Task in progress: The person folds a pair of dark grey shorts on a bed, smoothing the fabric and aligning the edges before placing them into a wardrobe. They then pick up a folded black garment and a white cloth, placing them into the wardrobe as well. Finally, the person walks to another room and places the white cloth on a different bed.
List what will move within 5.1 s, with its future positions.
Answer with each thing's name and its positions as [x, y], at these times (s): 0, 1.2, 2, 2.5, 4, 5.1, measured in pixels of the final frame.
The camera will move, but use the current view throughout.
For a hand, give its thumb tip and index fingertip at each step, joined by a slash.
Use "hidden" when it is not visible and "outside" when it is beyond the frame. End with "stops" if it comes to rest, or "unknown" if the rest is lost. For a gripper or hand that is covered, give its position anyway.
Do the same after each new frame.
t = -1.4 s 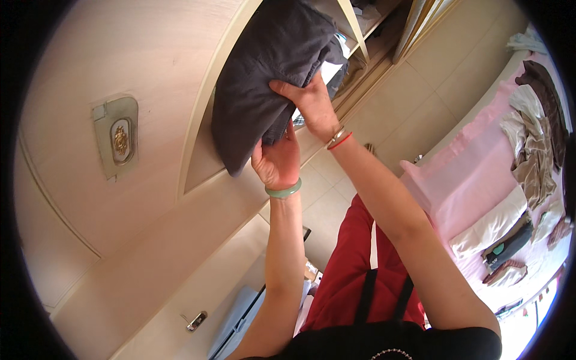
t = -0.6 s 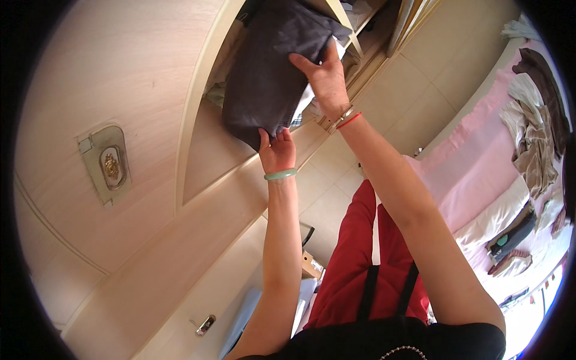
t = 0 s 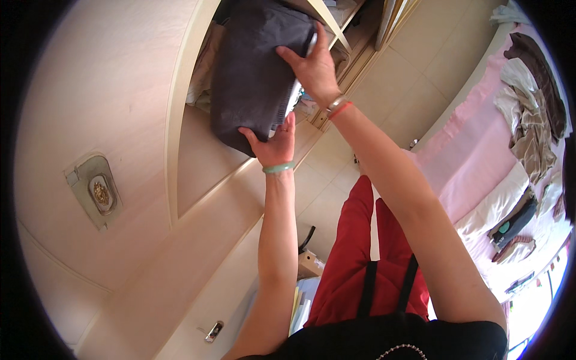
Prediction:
folded black and khaki clothes stack: [514, 220] [514, 220] [514, 220] [514, 220] [516, 193] [500, 153]
left hand: [239, 126]/[278, 110] [255, 77]/[229, 74] [333, 74]/[315, 57] [512, 127]/[509, 118] [524, 197]/[514, 172] [503, 99]/[460, 52]

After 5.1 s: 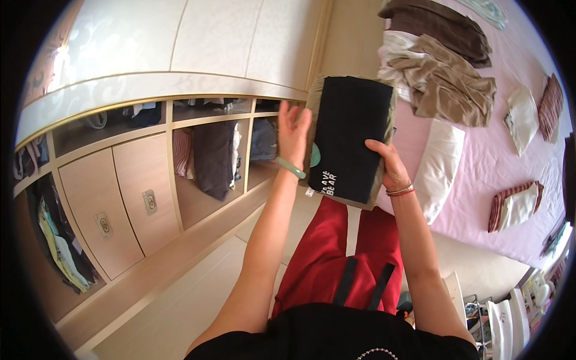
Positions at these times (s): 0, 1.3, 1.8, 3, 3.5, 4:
folded black and khaki clothes stack: [351, 139] [275, 118] [266, 111] [207, 79] [215, 67] [212, 70]
left hand: [307, 110]/[284, 102] [254, 67]/[229, 65] [255, 57]/[235, 51] [226, 110]/[233, 98] [213, 89]/[204, 96] [226, 88]/[210, 84]
right hand: [368, 142]/[360, 129] [287, 118]/[288, 111] [274, 114]/[276, 104] [210, 88]/[215, 67] [217, 68]/[222, 64] [226, 77]/[232, 56]

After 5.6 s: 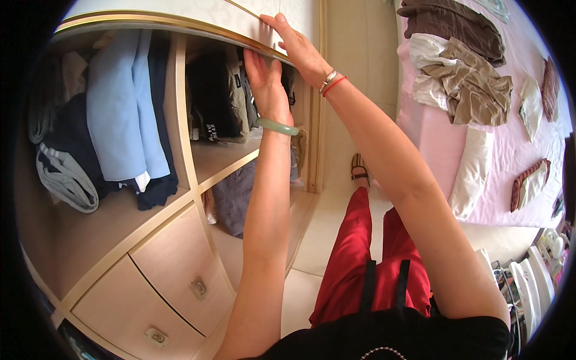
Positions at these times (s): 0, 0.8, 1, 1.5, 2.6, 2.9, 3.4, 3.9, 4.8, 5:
white sliding wardrobe door: [243, 16] [191, 86] [189, 122] [201, 189] [202, 183] [203, 140] stops
long folded white cloth: [473, 173] [473, 173] [473, 173] [473, 173] [473, 173] [473, 173] [473, 173] [468, 160] [473, 179] [474, 180]
left hand: [278, 58]/[250, 44] [250, 153]/[247, 133] [245, 194]/[253, 169] [263, 247]/[274, 224] [265, 271]/[276, 249] [365, 217]/[377, 191] [483, 155]/[483, 147] [477, 133]/[464, 126] [475, 162]/[469, 158] [480, 165]/[470, 154]
right hand: [280, 16]/[261, 21] [282, 104]/[258, 109] [281, 148]/[260, 148] [283, 230]/[267, 220] [292, 260]/[279, 248] [413, 203]/[387, 186] [514, 183]/[501, 159] [491, 163]/[475, 155] [488, 187]/[477, 181] [485, 198]/[478, 184]

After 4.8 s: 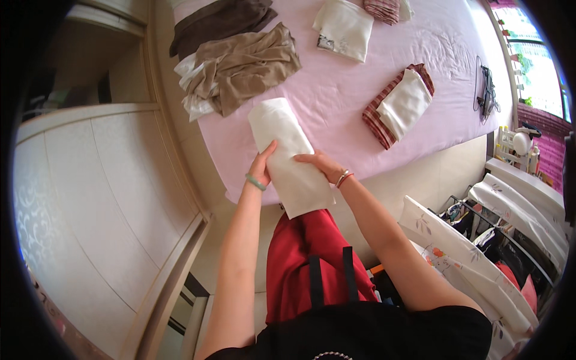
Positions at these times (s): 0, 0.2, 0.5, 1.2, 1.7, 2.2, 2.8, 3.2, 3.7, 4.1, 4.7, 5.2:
long folded white cloth: [290, 157] [288, 158] [296, 153] [334, 184] [286, 274] [235, 352] [196, 356] [183, 350] [161, 347] [155, 344] [147, 341] [142, 339]
left hand: [273, 142]/[279, 140] [278, 142]/[274, 136] [290, 146]/[279, 134] [331, 186]/[330, 179] [281, 300]/[287, 277] outside/[280, 352] outside outside/[196, 357] [177, 359]/[175, 356] [171, 358]/[169, 355] [162, 354]/[159, 351] [158, 353]/[152, 350]
right hand: [295, 159]/[292, 158] [297, 172]/[294, 160] [309, 178]/[305, 161] [346, 158]/[330, 171] [284, 288]/[274, 274] outside/[231, 351] outside/[181, 355] [171, 356]/[171, 352] [148, 350]/[148, 347] [142, 346]/[143, 342] [136, 341]/[138, 339] [131, 337]/[133, 336]

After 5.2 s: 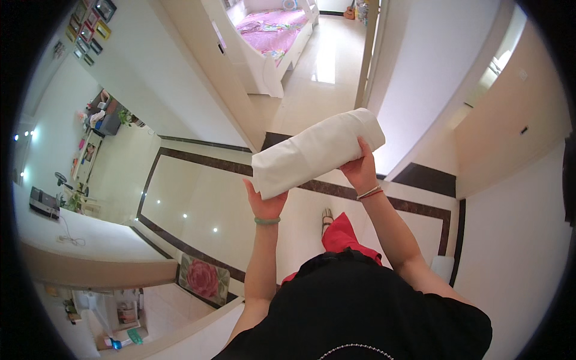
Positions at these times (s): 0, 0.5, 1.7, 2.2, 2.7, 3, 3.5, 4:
long folded white cloth: [317, 151] [293, 96] [301, 35] [293, 40] [283, 46] [276, 53] [277, 60] [279, 61]
left hand: [244, 179]/[265, 163] [255, 100]/[280, 96] [293, 34]/[294, 37] [292, 41]/[290, 46] [286, 47]/[282, 51] [280, 54]/[275, 59] [286, 64]/[284, 70] [276, 64]/[274, 68]
right hand: [360, 139]/[349, 134] [321, 66]/[310, 69] [303, 26]/[300, 33] [293, 37]/[293, 42] [282, 43]/[280, 46] [274, 49]/[272, 53] [280, 59]/[277, 58] [289, 61]/[286, 60]

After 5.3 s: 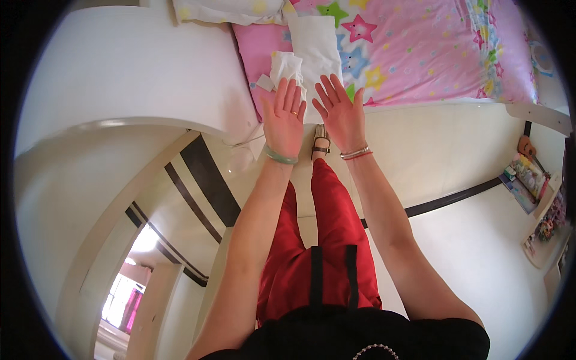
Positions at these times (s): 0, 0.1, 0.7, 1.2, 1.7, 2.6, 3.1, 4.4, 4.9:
left hand: [261, 94]/[285, 79] [257, 103]/[286, 82] [165, 245]/[169, 211] [167, 308]/[153, 297] [174, 330]/[163, 324] [162, 331]/[157, 328] [154, 323]/[150, 321] [138, 306]/[135, 305] [136, 302]/[134, 301]
right hand: [363, 86]/[331, 75] [370, 91]/[333, 74] [278, 229]/[224, 193] [149, 295]/[143, 287] [132, 316]/[136, 315] [130, 313]/[135, 317] [128, 307]/[132, 310] unknown

